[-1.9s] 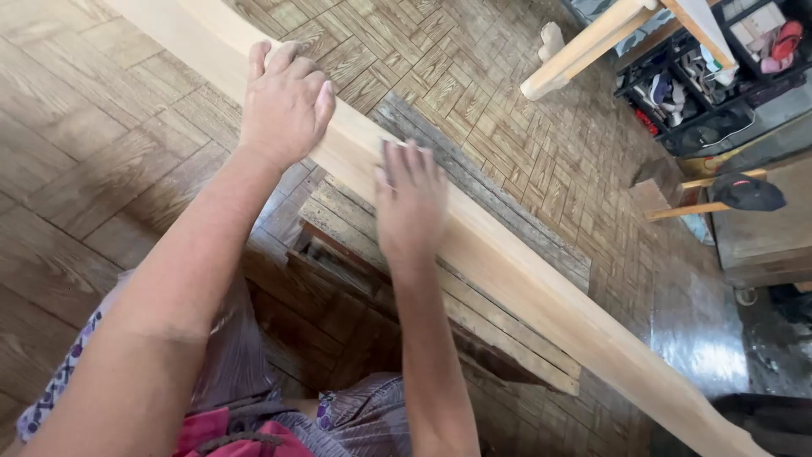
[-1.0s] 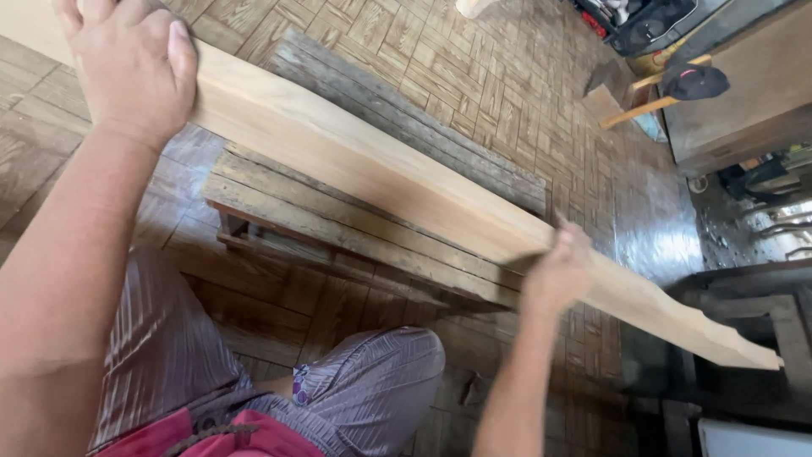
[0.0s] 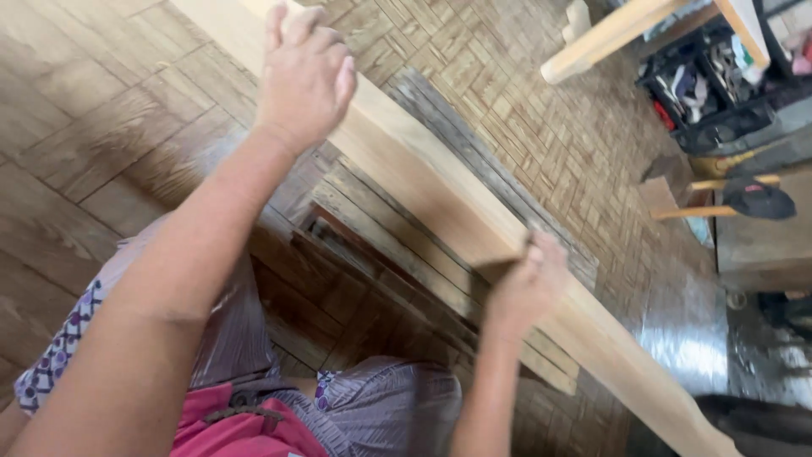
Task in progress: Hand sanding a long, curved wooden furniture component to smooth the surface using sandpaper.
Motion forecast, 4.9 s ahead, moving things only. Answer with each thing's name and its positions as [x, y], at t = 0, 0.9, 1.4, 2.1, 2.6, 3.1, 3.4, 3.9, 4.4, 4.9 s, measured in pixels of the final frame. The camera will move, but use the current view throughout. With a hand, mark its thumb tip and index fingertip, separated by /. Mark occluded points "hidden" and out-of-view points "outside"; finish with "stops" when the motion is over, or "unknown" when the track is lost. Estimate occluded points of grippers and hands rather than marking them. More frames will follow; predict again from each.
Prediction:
long curved pale wooden board: [459, 216] [522, 266] [485, 225] [485, 219] [482, 221] [478, 213] stops
folded maroon sandpaper: [530, 239] [478, 181] [364, 86] [341, 51] [384, 99] [425, 112] [399, 101] [359, 80] [315, 57] [416, 160]
left hand: [353, 61]/[339, 76] [490, 199]/[486, 182] [355, 100]/[370, 63] [355, 70]/[351, 27] [399, 118]/[416, 100] [454, 128]/[453, 121] [413, 122]/[423, 110] [336, 18]/outside [318, 80]/[337, 39] [420, 195]/[436, 154]
right hand: [543, 249]/[529, 232] [516, 168]/[498, 187] [507, 194]/[517, 190] [521, 199]/[501, 232] [518, 201]/[502, 235] [517, 199]/[497, 237] [517, 200]/[498, 239] [520, 203]/[499, 236] [515, 201]/[498, 234] [509, 203]/[504, 227]

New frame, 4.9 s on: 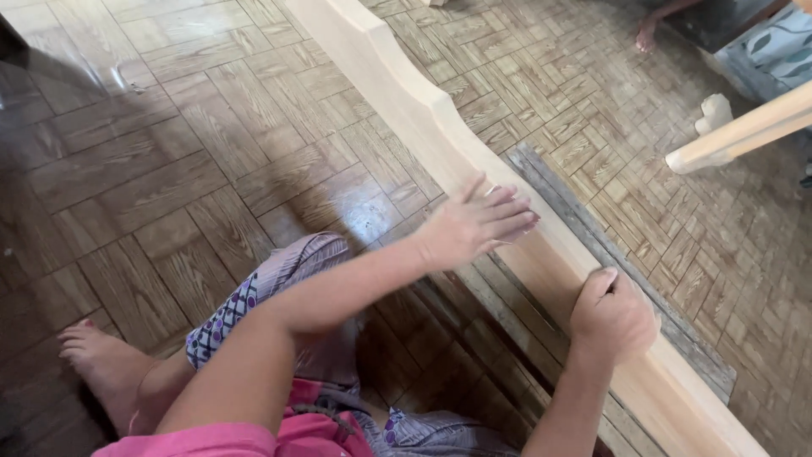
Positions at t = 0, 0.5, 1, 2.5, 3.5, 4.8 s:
folded maroon sandpaper: [518, 218] [487, 165] [464, 100] hidden [404, 66] hidden
left hand: [517, 248]/[537, 215] [490, 174]/[505, 160] [476, 130]/[452, 145] unknown
right hand: [611, 274]/[604, 299] [621, 280]/[600, 310] stops

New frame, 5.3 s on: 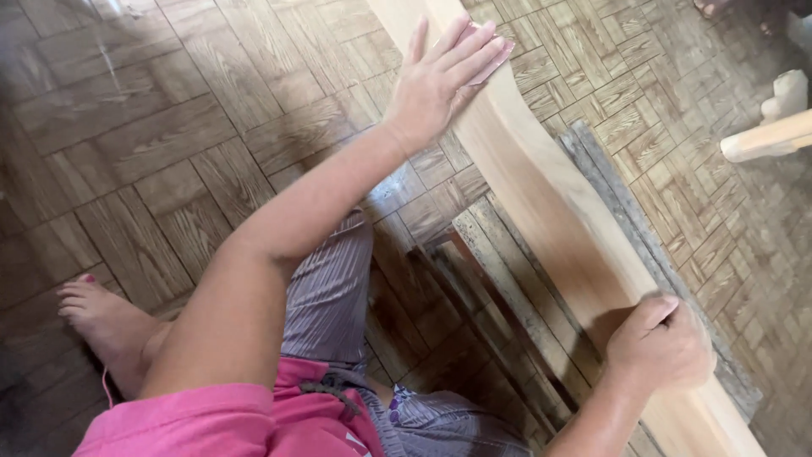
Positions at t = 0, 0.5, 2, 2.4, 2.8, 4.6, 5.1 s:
folded maroon sandpaper: [492, 58] hidden hidden [555, 177] [526, 91] hidden [453, 79]

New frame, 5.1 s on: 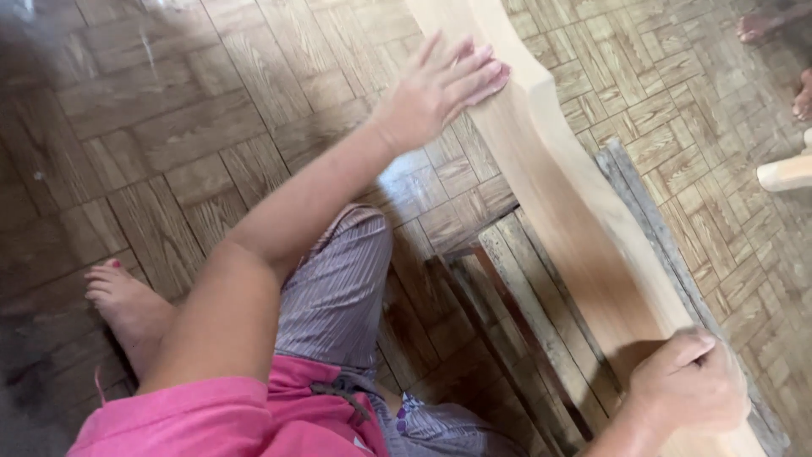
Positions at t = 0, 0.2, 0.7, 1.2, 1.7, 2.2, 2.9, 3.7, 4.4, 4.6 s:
long curved pale wooden board: [644, 315] [647, 315] [639, 312] [632, 303] [698, 405] [689, 391] [683, 374] [695, 389] [665, 356] [661, 346]
folded maroon sandpaper: [492, 81] [484, 9] [574, 68] [556, 56] [661, 266] [648, 271] outside outside [677, 358] [732, 416]
left hand: [478, 98]/[502, 71] [468, 17]/outside [581, 69]/[545, 90] [575, 66]/[523, 98] [673, 312]/[683, 297] [599, 286]/[649, 261] [606, 238]/[615, 196] [610, 257]/[615, 208] [596, 244]/[608, 200] [596, 244]/[610, 195]
right hand: [716, 345]/[682, 360] [717, 351]/[683, 354] [717, 346]/[678, 355] [713, 343]/[677, 347] [712, 318]/[734, 298] [637, 284]/[679, 260] outside outside [624, 345]/[697, 341] [735, 419]/[736, 402]

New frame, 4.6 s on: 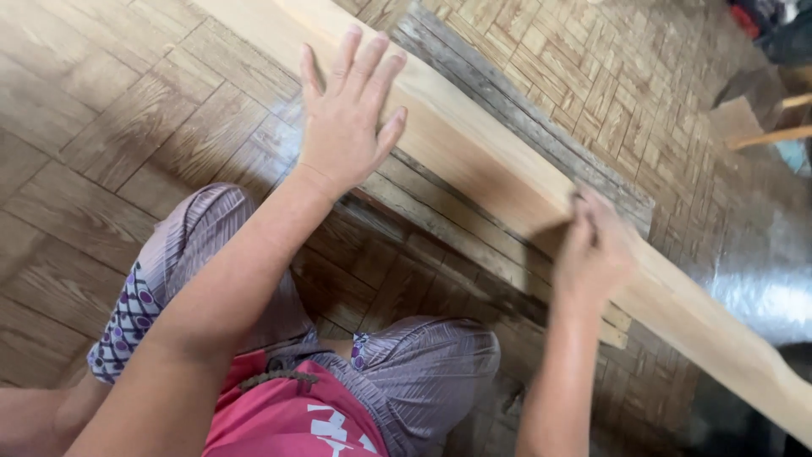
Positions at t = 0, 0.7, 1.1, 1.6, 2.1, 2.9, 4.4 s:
long curved pale wooden board: [501, 171] [518, 177] [514, 177] [546, 211] [507, 184] [538, 218] [607, 242]
folded maroon sandpaper: [580, 201] [569, 197] [722, 315] [507, 153] [664, 250] [460, 137] [576, 212]
left hand: [408, 107]/[401, 52] [407, 112]/[405, 58] [408, 110]/[402, 58] [410, 111]/[401, 59] [410, 112]/[401, 53] [473, 163]/[491, 132] [579, 232]/[591, 205]
right hand: [582, 202]/[579, 188] [565, 216]/[565, 190] [725, 315]/[728, 304] [501, 174]/[502, 155] [667, 241]/[668, 249] [487, 119]/[494, 104] [647, 194]/[624, 234]

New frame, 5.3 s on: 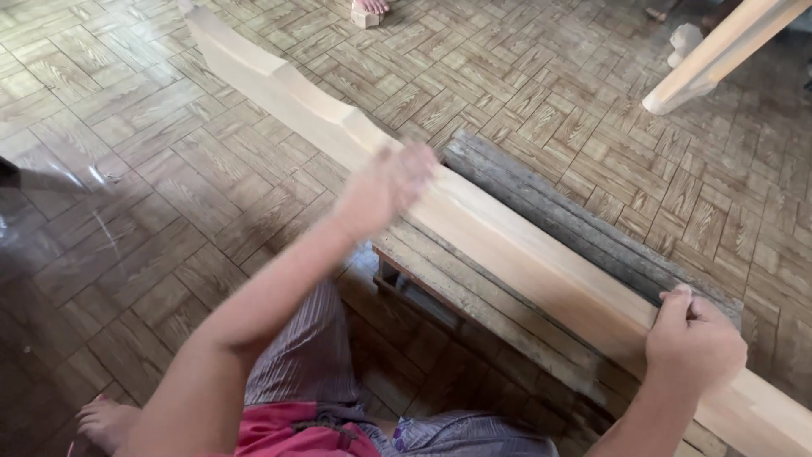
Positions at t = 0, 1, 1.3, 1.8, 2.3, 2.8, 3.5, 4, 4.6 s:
long curved pale wooden board: [596, 305] [596, 307] [596, 303] [598, 304] [597, 300] [591, 305] [593, 305] [586, 305] [579, 302]
folded maroon sandpaper: [421, 163] [375, 138] [428, 160] [406, 145] [525, 220] [367, 133] [382, 120] [394, 158] [336, 103]
left hand: [410, 168]/[435, 159] [377, 145]/[388, 135] [420, 186]/[438, 157] [388, 165]/[421, 139] [524, 234]/[547, 235] [372, 141]/[376, 125] [410, 132]/[381, 141] [397, 174]/[407, 148] [336, 115]/[343, 97]

